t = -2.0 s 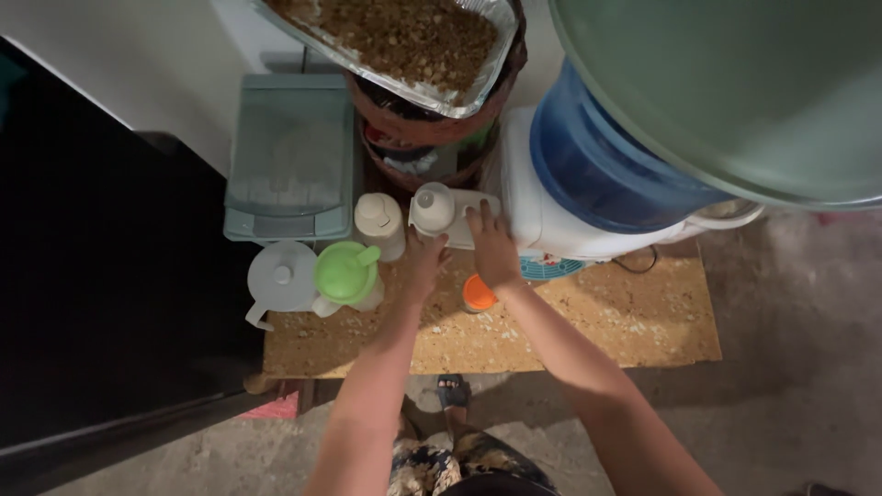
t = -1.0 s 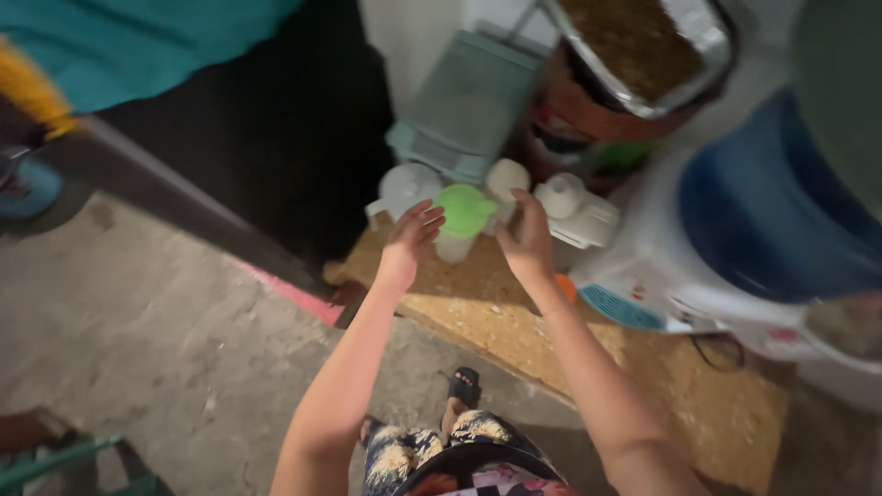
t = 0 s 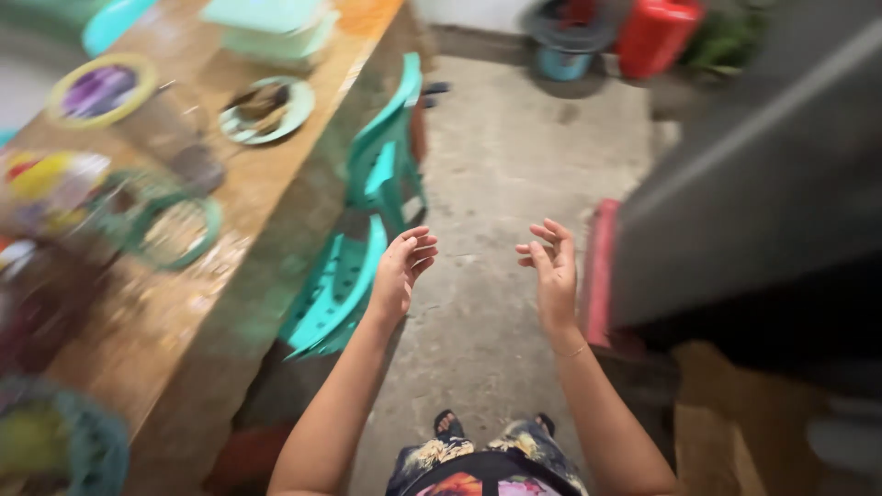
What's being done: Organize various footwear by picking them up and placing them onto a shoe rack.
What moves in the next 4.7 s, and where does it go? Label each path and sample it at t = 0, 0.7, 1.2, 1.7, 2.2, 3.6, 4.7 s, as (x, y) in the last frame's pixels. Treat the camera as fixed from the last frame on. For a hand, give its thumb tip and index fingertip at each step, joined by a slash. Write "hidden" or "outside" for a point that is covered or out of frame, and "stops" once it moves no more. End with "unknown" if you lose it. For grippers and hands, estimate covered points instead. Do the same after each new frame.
yellow-rimmed round lid with purple label: (102, 91) (102, 91) (102, 91) (102, 91) (91, 74) (65, 176) (72, 184)
green plastic cup rack: (158, 223) (158, 223) (158, 223) (158, 223) (158, 223) (158, 223) (160, 245)
left hand: (410, 240)/(425, 230) (247, 219)/(252, 208) (214, 188)/(214, 179) (140, 145)/(134, 154) (96, 123)/(100, 130) (82, 213)/(54, 230) (89, 237)/(70, 230)
right hand: (536, 245)/(546, 222) (317, 153)/(309, 140) (244, 125)/(230, 111) (169, 96)/(154, 81) (135, 73)/(132, 63) (108, 153)/(91, 150) (115, 219)/(114, 201)

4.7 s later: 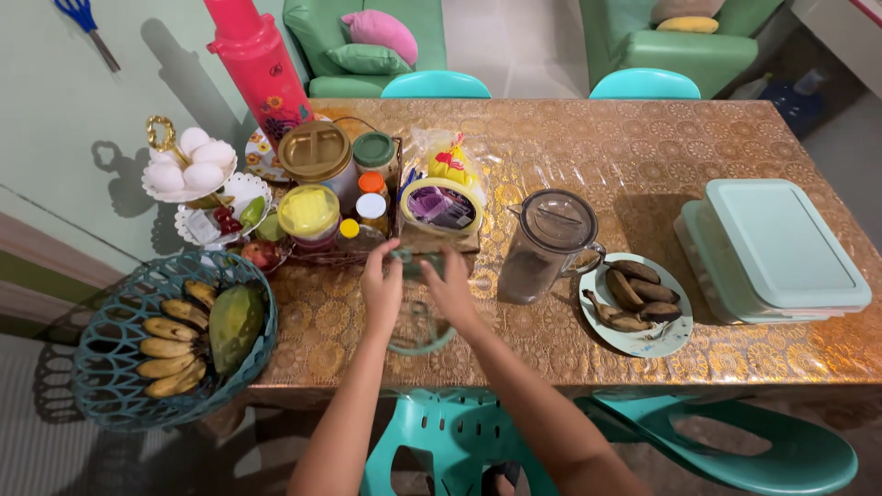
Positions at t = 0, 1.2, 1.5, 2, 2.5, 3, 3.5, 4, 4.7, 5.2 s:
clear gray pitcher: (547, 244) (533, 264) (488, 308) outside outside outside outside outside hidden hidden
left hand: (397, 259)/(397, 242) (501, 253)/(492, 233) (443, 314)/(440, 311) outside outside outside outside outside unknown
right hand: (424, 263)/(443, 244) (555, 270)/(565, 239) (519, 306)/(516, 272) outside/(338, 463) outside outside outside outside outside outside

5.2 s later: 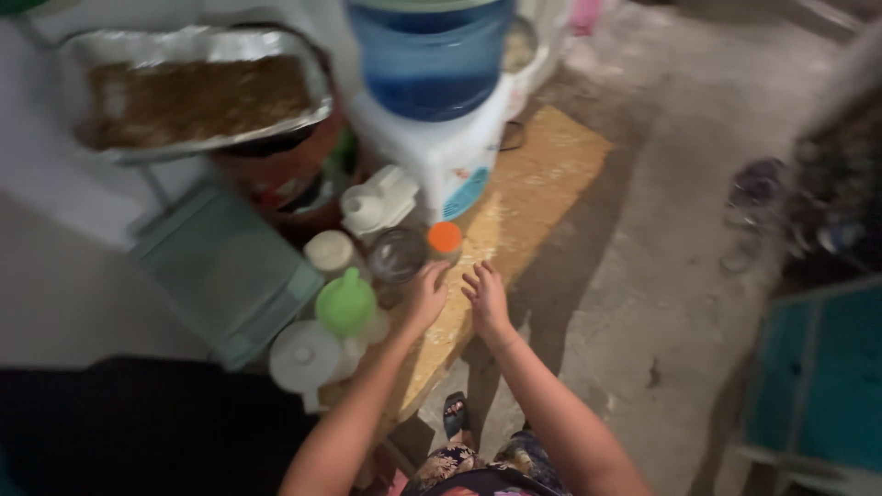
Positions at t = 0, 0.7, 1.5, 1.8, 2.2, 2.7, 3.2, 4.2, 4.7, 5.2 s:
left hand: (442, 282)/(446, 263) (725, 372)/(742, 371) outside outside outside outside outside outside outside outside
right hand: (481, 268)/(480, 260) (880, 477)/(875, 454) outside outside outside outside outside outside outside outside

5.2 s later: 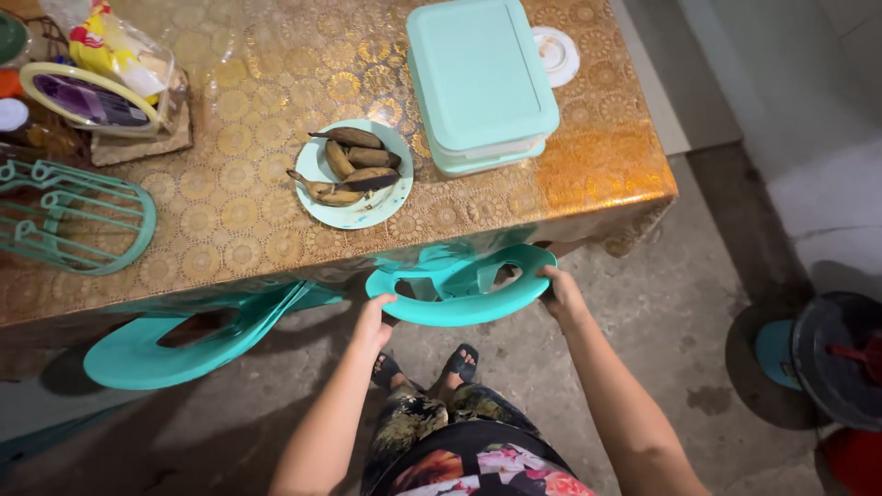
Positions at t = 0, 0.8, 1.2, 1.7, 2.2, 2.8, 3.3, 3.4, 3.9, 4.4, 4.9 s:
turquoise plastic chair: (462, 287) (428, 280) stops
plate of overripe bananas: (354, 174) (354, 174) (344, 169) (281, 92) (251, 77) stops
clear tub with bread bag and packets: (117, 72) (117, 72) (117, 72) (117, 72) (117, 72) (88, 68) (105, 73) stops
stacked mint-lidded food containers: (481, 83) (481, 83) (481, 83) (481, 83) (481, 83) (481, 83) (481, 83) (481, 83) (481, 83) (481, 83) (463, 92)
left hand: (394, 294)/(395, 288) (341, 253)/(336, 247) (325, 221)/(326, 215) (258, 163)/(260, 154) (170, 155)/(127, 157) (136, 147)/(89, 154) (154, 141)/(112, 142) (156, 141)/(112, 143) (199, 141)/(182, 132) (337, 118)/(335, 102) (397, 98)/(400, 99)
right hand: (538, 267)/(533, 268) (460, 229)/(460, 219) (397, 189)/(395, 187) (323, 125)/(320, 126) (187, 92)/(197, 91) (150, 88)/(177, 76) (158, 86)/(173, 76) (154, 84)/(173, 76) (181, 68)/(198, 59) (395, 22)/(392, 16) (540, 63)/(530, 67)

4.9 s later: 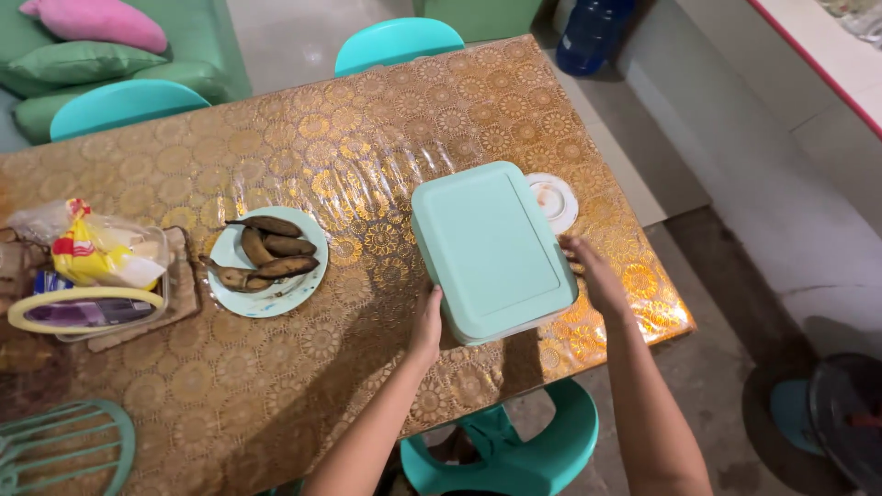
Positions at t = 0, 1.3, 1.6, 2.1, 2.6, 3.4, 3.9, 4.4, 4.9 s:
stacked mint-lidded food containers: (492, 254) (395, 211) (391, 212) stops
white saucer: (550, 203) (550, 203) (550, 203) (550, 203) (556, 199) (479, 191) (473, 185) (479, 205) (479, 205)
left hand: (438, 284)/(434, 271) (335, 247)/(348, 250) (325, 245)/(319, 235) (486, 211)/(481, 189) (537, 218)/(531, 198) (473, 210)/(444, 196) (481, 212)/(446, 203) (409, 319)/(412, 306) outside/(127, 486)
right hand: (575, 240)/(562, 236) (457, 210)/(440, 217) (458, 208)/(438, 213) (553, 201)/(542, 195) (594, 196)/(598, 184) (509, 189)/(506, 172) (507, 181)/(510, 169) (441, 252)/(427, 235) (206, 419)/(193, 401)

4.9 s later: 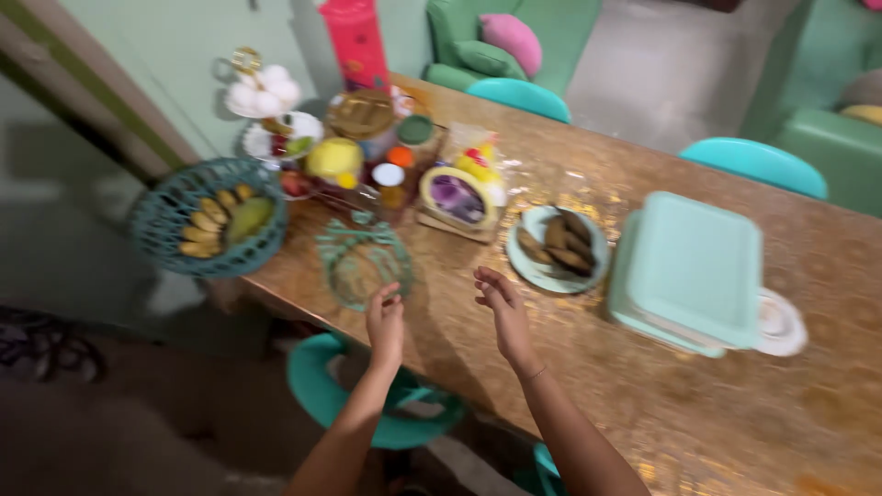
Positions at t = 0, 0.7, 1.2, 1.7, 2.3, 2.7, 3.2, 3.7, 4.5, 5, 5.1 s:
green plastic cup rack: (365, 262) (319, 237) (319, 230) (320, 230) (320, 230) hidden hidden hidden hidden hidden hidden
left hand: (399, 304)/(396, 285) (305, 270)/(290, 247) (313, 265)/(304, 246) (339, 270)/(330, 255) (556, 446)/(567, 421) outside outside unknown
right hand: (487, 282)/(481, 268) (323, 266)/(344, 240) (327, 257)/(346, 236) (378, 281)/(400, 258) outside outside outside unknown

